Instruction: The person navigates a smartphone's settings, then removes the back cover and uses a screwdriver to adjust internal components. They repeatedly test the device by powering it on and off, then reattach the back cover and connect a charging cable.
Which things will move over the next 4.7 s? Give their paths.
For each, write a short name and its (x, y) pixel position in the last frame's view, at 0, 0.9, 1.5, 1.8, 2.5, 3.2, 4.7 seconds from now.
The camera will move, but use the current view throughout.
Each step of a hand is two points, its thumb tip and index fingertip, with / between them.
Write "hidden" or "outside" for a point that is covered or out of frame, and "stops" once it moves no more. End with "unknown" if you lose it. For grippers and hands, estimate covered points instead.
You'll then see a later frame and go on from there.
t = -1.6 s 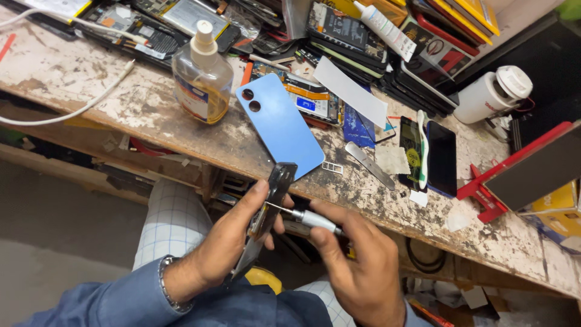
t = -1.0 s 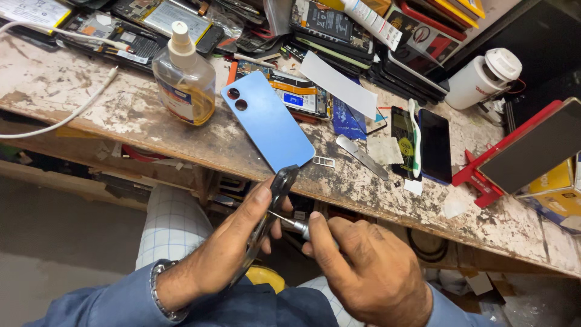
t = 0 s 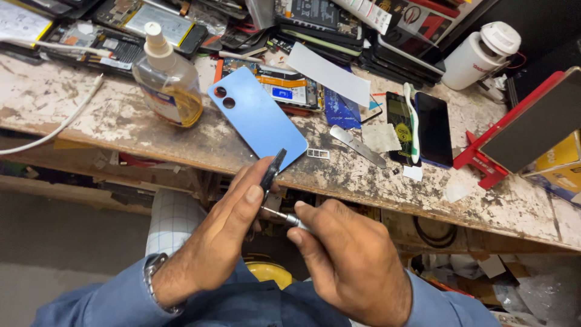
black smartphone: (264, 191) (271, 218) (269, 211) (268, 211) (269, 209) (271, 206) (277, 188)
silver precision screwdriver: (296, 222) (304, 213) (295, 228) (295, 225) (295, 219) (299, 204) (308, 195)
left hand: (252, 190)/(272, 160) (277, 246)/(266, 162) (278, 245)/(256, 154) (278, 246)/(252, 154) (282, 242)/(251, 152) (282, 241)/(250, 149) (244, 151)/(254, 143)
right hand: (293, 235)/(299, 207) (291, 234)/(294, 203) (296, 218)/(293, 208) (295, 217)/(290, 211) (296, 218)/(293, 211) (298, 215)/(295, 209) (293, 225)/(300, 188)

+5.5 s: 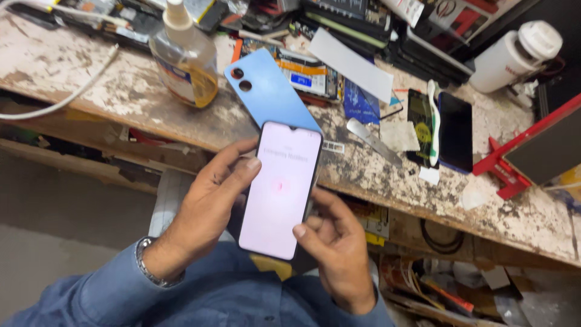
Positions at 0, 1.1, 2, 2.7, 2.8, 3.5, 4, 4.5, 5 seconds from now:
black smartphone: (281, 191) (275, 169) (272, 167) (269, 165) (269, 165) (266, 159) (231, 171) (242, 187) (247, 204)
silver precision screwdriver: hidden hidden hidden hidden hidden hidden (310, 213) (326, 212) (307, 191)
left hand: (251, 163)/(265, 144) (239, 157)/(248, 131) (236, 152)/(246, 126) (232, 147)/(243, 122) (230, 147)/(242, 123) (231, 144)/(241, 120) (178, 119)/(267, 121) (197, 127)/(284, 135) (221, 146)/(292, 170)
right hand: (300, 230)/(306, 191) (278, 222)/(293, 184) (282, 230)/(289, 184) (268, 229)/(285, 181) (268, 227)/(286, 180) (269, 217)/(284, 184) (292, 229)/(294, 193) (318, 219)/(332, 194) (311, 215)/(316, 195)

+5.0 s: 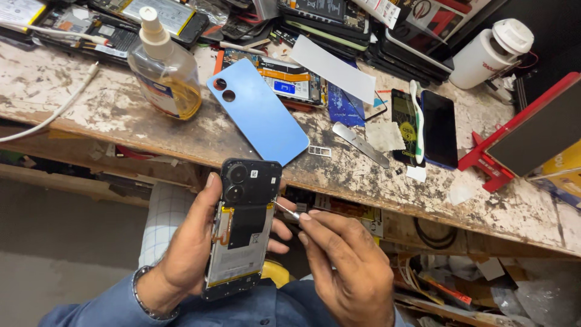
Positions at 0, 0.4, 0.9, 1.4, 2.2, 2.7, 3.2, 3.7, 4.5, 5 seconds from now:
black smartphone: (241, 229) (244, 228) (237, 224) (235, 235) (235, 229) (240, 203) (247, 194) (240, 181) (242, 185) (243, 186)
silver precision screwdriver: (298, 216) (293, 217) (303, 221) (340, 205) (356, 170) (346, 129) (352, 145) stops
left hand: (213, 174)/(283, 192) (222, 189)/(277, 196) (214, 182)/(272, 194) (209, 172)/(286, 191) (201, 173)/(275, 191) (206, 143)/(281, 149) (219, 151)/(251, 138) (219, 157)/(244, 137) (230, 162)/(238, 135) (233, 168)/(237, 135)
right hand: (304, 236)/(307, 217) (298, 239)/(300, 217) (300, 221)/(301, 206) (346, 197)/(338, 182) (333, 158)/(331, 143) (347, 150)/(343, 138) (262, 203)/(268, 188) (252, 206)/(254, 192) (255, 204)/(259, 192) (264, 202)/(261, 188)

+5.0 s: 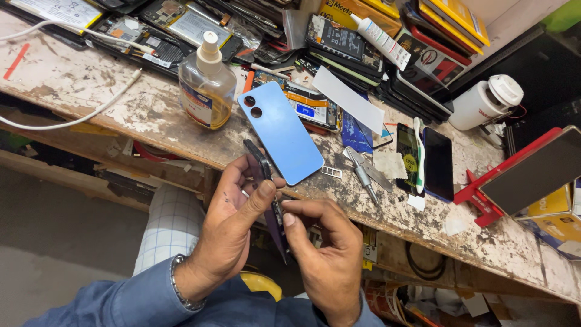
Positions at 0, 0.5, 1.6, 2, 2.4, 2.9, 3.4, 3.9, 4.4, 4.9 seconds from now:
black smartphone: (271, 203) (272, 204) (269, 202) (269, 199) (283, 192) (283, 187) (273, 176) (286, 182) (279, 190) (277, 191)
left hand: (267, 186)/(266, 157) (268, 186)/(269, 159) (274, 196)/(267, 157) (275, 200)/(266, 157) (302, 197)/(280, 154) (299, 195)/(275, 147) (286, 175)/(267, 138) (242, 134)/(266, 141) (250, 139)/(264, 158) (249, 137)/(263, 158)
right hand: (288, 218)/(287, 206) (285, 220)/(284, 206) (287, 221)/(285, 209) (285, 222)/(285, 212) (308, 212)/(311, 202) (317, 206)/(318, 197) (286, 214)/(297, 187) (305, 204)/(315, 179) (299, 210)/(308, 184) (296, 210)/(306, 183)

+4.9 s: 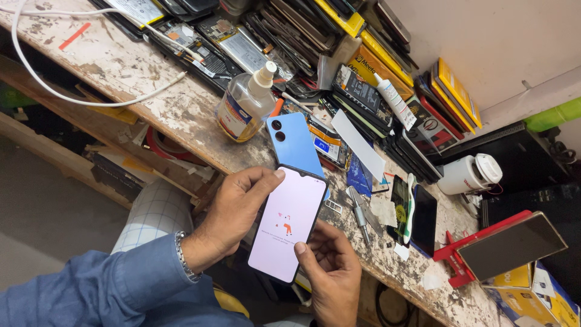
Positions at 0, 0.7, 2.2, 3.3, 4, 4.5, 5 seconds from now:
black smartphone: (288, 224) (283, 225) (262, 228) (237, 223) (247, 214) (255, 222) (252, 211)
light blue phone back cover: (294, 148) (294, 148) (294, 148) (297, 159) (328, 189) (280, 212) (266, 206)
left hand: (279, 174)/(285, 194) (273, 173)/(281, 193) (247, 168)/(267, 173) (217, 173)/(263, 181) (223, 169)/(270, 170) (242, 192)/(270, 170) (236, 189)/(264, 162)
right hand: (299, 245)/(311, 222) (295, 245)/(308, 223) (256, 282)/(276, 251) (286, 196)/(311, 165) (317, 246)/(334, 210) (269, 273)/(289, 229) (255, 266)/(272, 226)

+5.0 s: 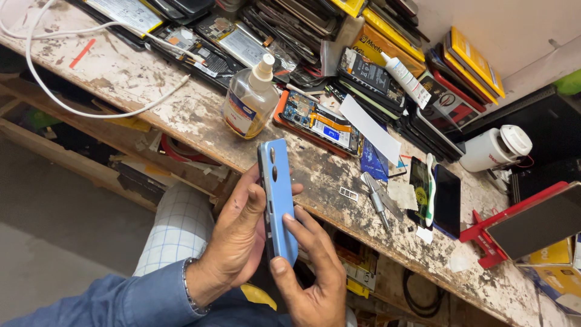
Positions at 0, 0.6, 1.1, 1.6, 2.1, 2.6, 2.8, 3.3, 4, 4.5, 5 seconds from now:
black smartphone: (267, 207) (270, 203) (273, 200) (275, 194) (290, 201) (288, 197) (291, 202) (301, 216) (312, 232) (320, 232) (339, 228)
light blue phone back cover: (280, 202) (276, 200) (277, 198) (279, 192) (294, 200) (295, 195) (302, 200) (320, 202) (324, 208) (332, 213) (358, 205)
left hand: (249, 188)/(275, 159) (252, 181)/(274, 157) (255, 182)/(276, 152) (255, 174)/(278, 145) (273, 167)/(286, 150) (279, 166)/(282, 147) (292, 191)/(279, 158) (286, 184)/(289, 167) (305, 210)/(307, 194) (305, 213)/(313, 196) (319, 227)/(323, 207)
right hand: (275, 257)/(288, 219) (279, 253)/(288, 216) (273, 257)/(287, 216) (270, 254)/(286, 215) (281, 270)/(318, 216) (286, 239)/(308, 212) (298, 224)/(313, 199) (317, 228)/(327, 210) (334, 222)/(342, 214) (336, 223)/(345, 213) (389, 225)/(392, 209)

